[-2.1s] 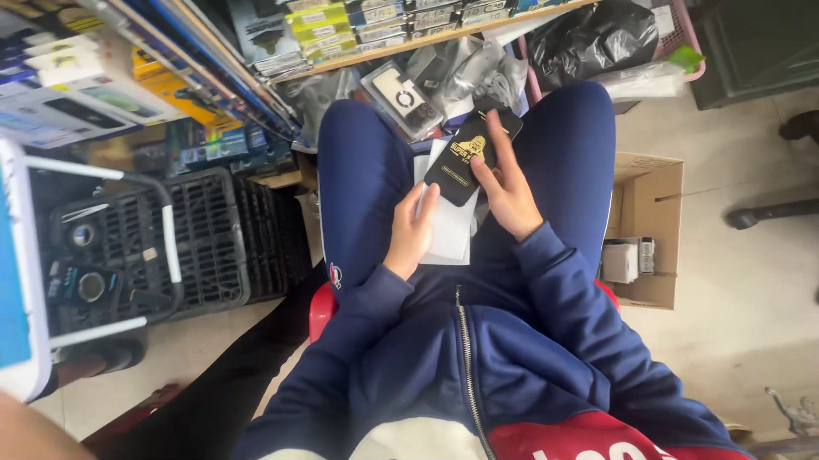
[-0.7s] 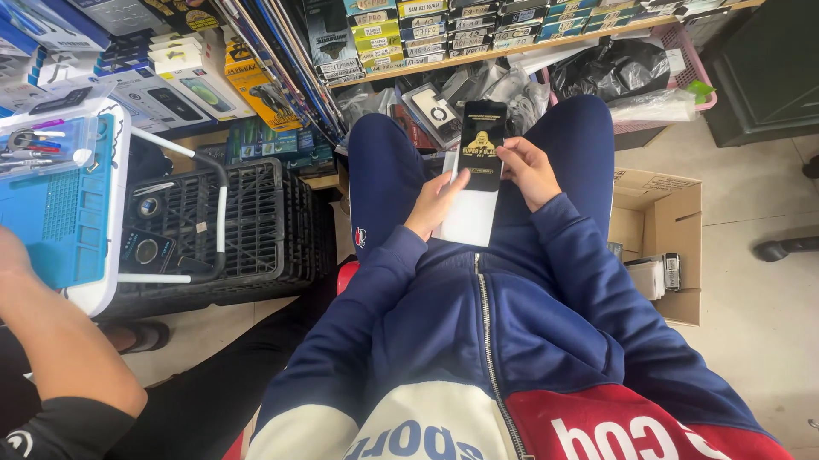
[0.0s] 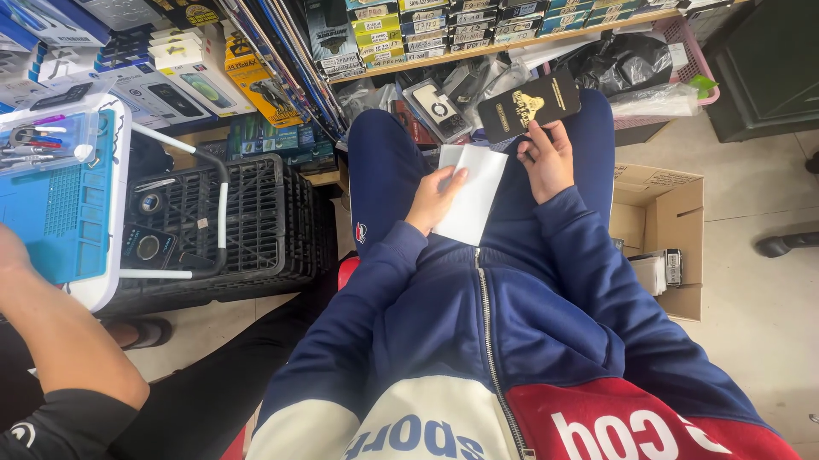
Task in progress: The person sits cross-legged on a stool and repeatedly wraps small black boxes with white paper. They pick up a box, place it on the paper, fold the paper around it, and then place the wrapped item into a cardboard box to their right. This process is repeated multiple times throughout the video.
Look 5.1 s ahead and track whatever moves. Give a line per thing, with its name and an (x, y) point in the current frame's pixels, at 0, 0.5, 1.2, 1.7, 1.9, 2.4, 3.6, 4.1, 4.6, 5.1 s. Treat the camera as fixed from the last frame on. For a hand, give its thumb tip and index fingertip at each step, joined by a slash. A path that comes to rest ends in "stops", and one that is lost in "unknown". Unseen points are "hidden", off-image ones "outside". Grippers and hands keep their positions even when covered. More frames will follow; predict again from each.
black screen protector with gold print: (529, 106) (489, 128) (481, 141) hidden hidden hidden hidden hidden hidden hidden
white translucent sleeve: (470, 194) (469, 193) (467, 192) (495, 171) (608, 124) (658, 273) (632, 230) stops
left hand: (470, 171)/(469, 175) (466, 163)/(469, 166) (463, 166)/(467, 170) (465, 158)/(479, 167) (452, 159)/(470, 162) (458, 161)/(472, 163) (465, 169)/(458, 147) (464, 168)/(468, 172) (468, 171)/(469, 174) (473, 172)/(470, 179)
right hand: (532, 124)/(536, 129) (498, 145)/(500, 144) (488, 157)/(492, 133) (510, 138)/(513, 121) (650, 116)/(662, 101) (679, 280)/(685, 279) (486, 144)/(488, 129) (505, 125)/(493, 135) (488, 147)/(495, 129) (505, 127)/(504, 125)

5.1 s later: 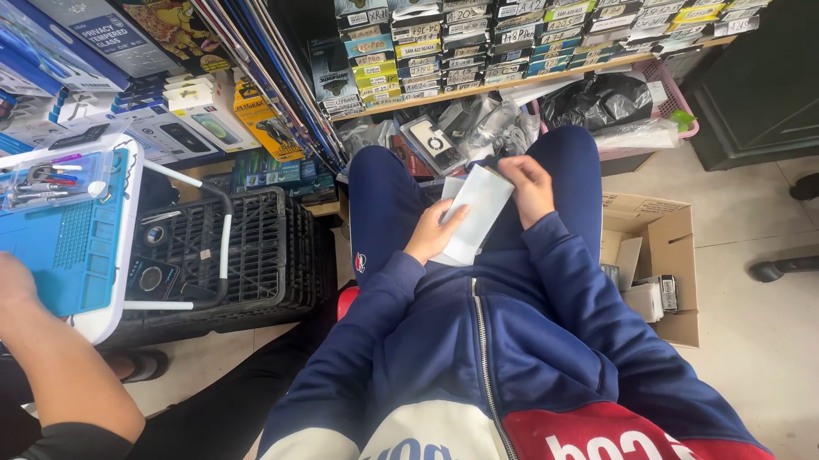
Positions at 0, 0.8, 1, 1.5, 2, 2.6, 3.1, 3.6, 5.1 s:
black screen protector with gold print: (493, 169) (535, 149) (503, 164) (475, 167) (480, 178) (478, 173) stops
white translucent sleeve: (476, 212) (464, 203) (462, 211) (453, 209) (459, 219) (454, 216) stops
left hand: (471, 205)/(468, 212) (456, 196)/(461, 204) (460, 195)/(464, 205) (451, 187)/(458, 193) (454, 196)/(458, 195) (451, 189)/(458, 200) (448, 187)/(456, 191) stops
right hand: (500, 163)/(499, 161) (562, 149)/(561, 146) (525, 151)/(521, 153) (467, 185)/(456, 167) (488, 168)/(496, 137) (470, 183)/(466, 161) (476, 175)/(479, 147) (481, 173)/(482, 148) (472, 179)/(468, 157)

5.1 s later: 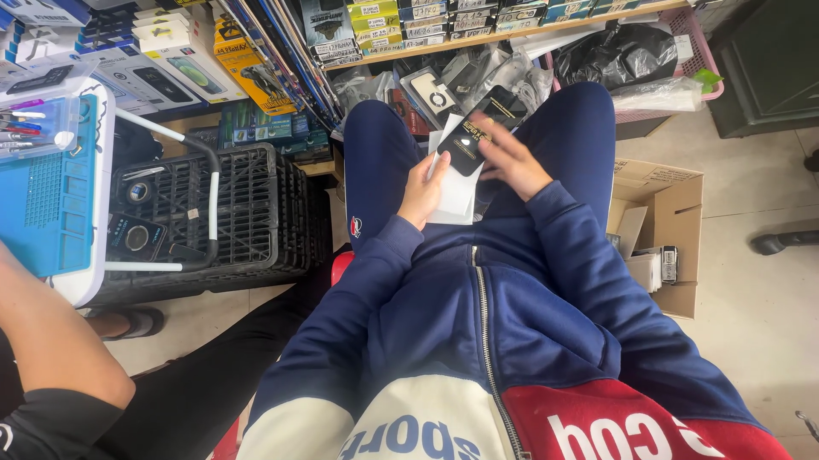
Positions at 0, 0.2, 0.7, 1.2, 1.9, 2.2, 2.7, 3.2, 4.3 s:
right hand: (479, 141)/(476, 116) (497, 127)/(521, 91) (498, 128)/(510, 95) (496, 128)/(504, 97) (480, 142)/(477, 112) (466, 167)/(450, 169) (479, 142)/(466, 127) (512, 118)/(504, 101) (487, 136)/(487, 110)

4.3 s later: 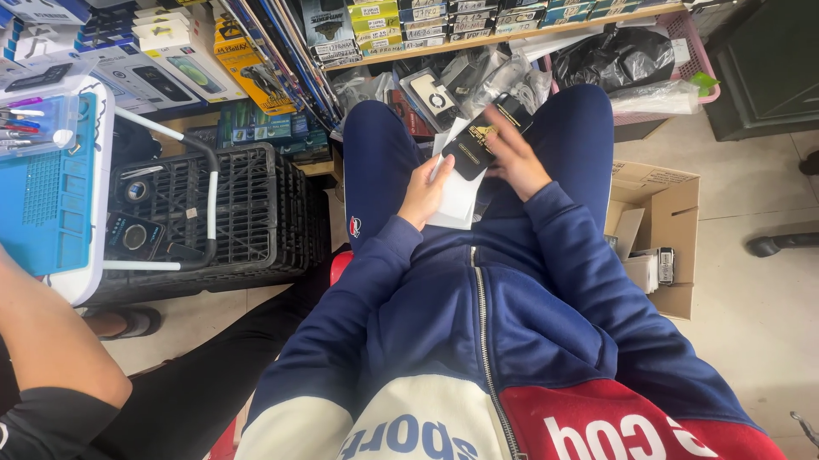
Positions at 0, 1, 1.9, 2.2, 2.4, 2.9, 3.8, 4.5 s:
black screen protector with gold print: (486, 137) (480, 130) (465, 119) (469, 122) (484, 134) (485, 134) (484, 137) (472, 126)
left hand: (454, 156)/(459, 157) (452, 148)/(456, 147) (437, 149)/(443, 152) (444, 143)/(448, 146) (452, 157)/(456, 159) (453, 155)/(460, 159) (453, 157)/(459, 158) (447, 147)/(453, 147)
right hand: (486, 137)/(486, 111) (485, 134)/(480, 112) (462, 172)/(447, 158) (480, 141)/(468, 134) (505, 124)/(518, 98) (484, 134)/(481, 111) (492, 133)/(502, 99) (465, 160)/(452, 137)

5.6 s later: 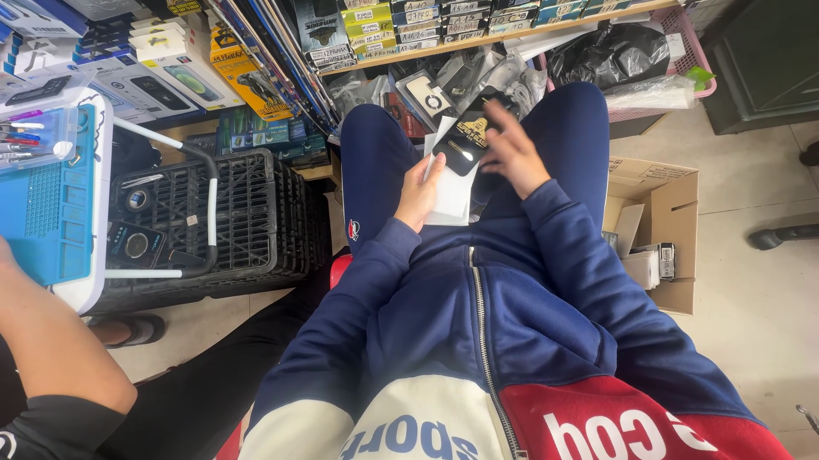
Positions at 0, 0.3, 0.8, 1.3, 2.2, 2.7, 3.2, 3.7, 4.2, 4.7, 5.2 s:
black screen protector with gold print: (475, 132) (481, 126) (480, 135) (507, 107) (482, 133) hidden hidden hidden hidden hidden hidden
white translucent sleeve: (452, 180) (457, 180) (457, 190) (458, 192) (465, 196) (470, 189) (507, 165) (695, 208) (642, 265) stops
stack of white sleeves: (447, 189) (449, 189) (445, 185) (446, 185) (443, 190) (443, 170) (452, 181) (457, 179) (458, 179) (455, 178) (447, 181)
left hand: (448, 153)/(455, 156) (464, 161)/(463, 160) (446, 158)/(449, 163) (458, 162)/(461, 167) (454, 166)/(458, 173) (452, 155)/(457, 172) (450, 147)/(465, 160) (448, 155)/(466, 161) (453, 152)/(468, 156) (451, 159)/(466, 159) (444, 169)/(453, 153)
right hand: (488, 131)/(487, 106) (491, 131)/(487, 132) (490, 131)/(490, 138) (511, 117)/(514, 109) (486, 138)/(494, 110) (465, 151)/(465, 151) (506, 138)/(512, 127) (716, 217)/(727, 221) (644, 280)/(651, 279) (648, 255)/(654, 253) (525, 121)/(520, 120)

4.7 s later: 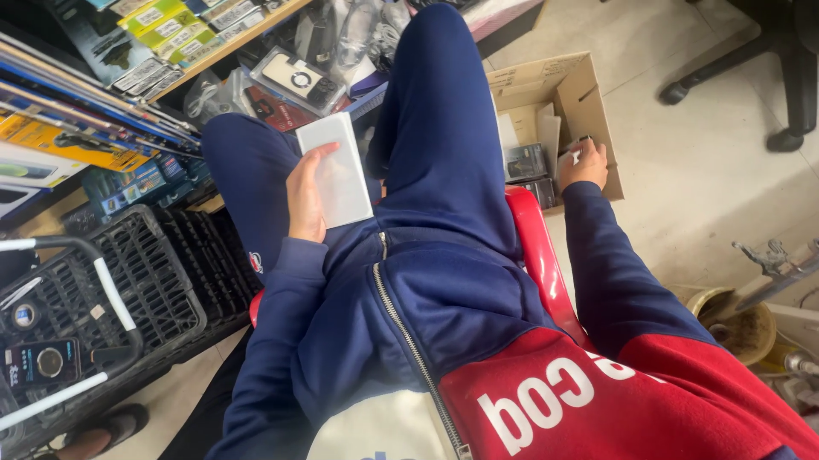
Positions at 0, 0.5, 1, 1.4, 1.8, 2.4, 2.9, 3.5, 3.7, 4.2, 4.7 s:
black screen protector with gold print: hidden hidden hidden hidden (353, 109) (377, 55) (340, 106) (326, 109) (337, 114) (335, 111) (333, 108)
white translucent sleeve: (568, 164) (560, 174) (546, 193) stops
white translucent sleeve: hidden (332, 171) (345, 155) (350, 162) (348, 167) (339, 162) (334, 177) stops
stack of white sleeves: (334, 171) (330, 175) (325, 177) (332, 185) stops
left hand: (319, 153)/(338, 146) (321, 165)/(323, 144) (320, 155)/(300, 131) (331, 155)/(339, 153) (345, 161)/(346, 168) (323, 158)/(332, 152) (318, 152)/(333, 163) (311, 149)/(327, 161) (318, 156)/(332, 163) stops
right hand: (571, 158)/(575, 154) (376, 83)/(371, 83) (357, 103)/(354, 89) (356, 100)/(359, 114) (357, 83)/(358, 93) (406, 45)/(395, 38) (360, 80)/(359, 63) (319, 143)/(302, 130) (352, 92)/(349, 52) (327, 138)/(305, 120) (323, 161)/(307, 147)

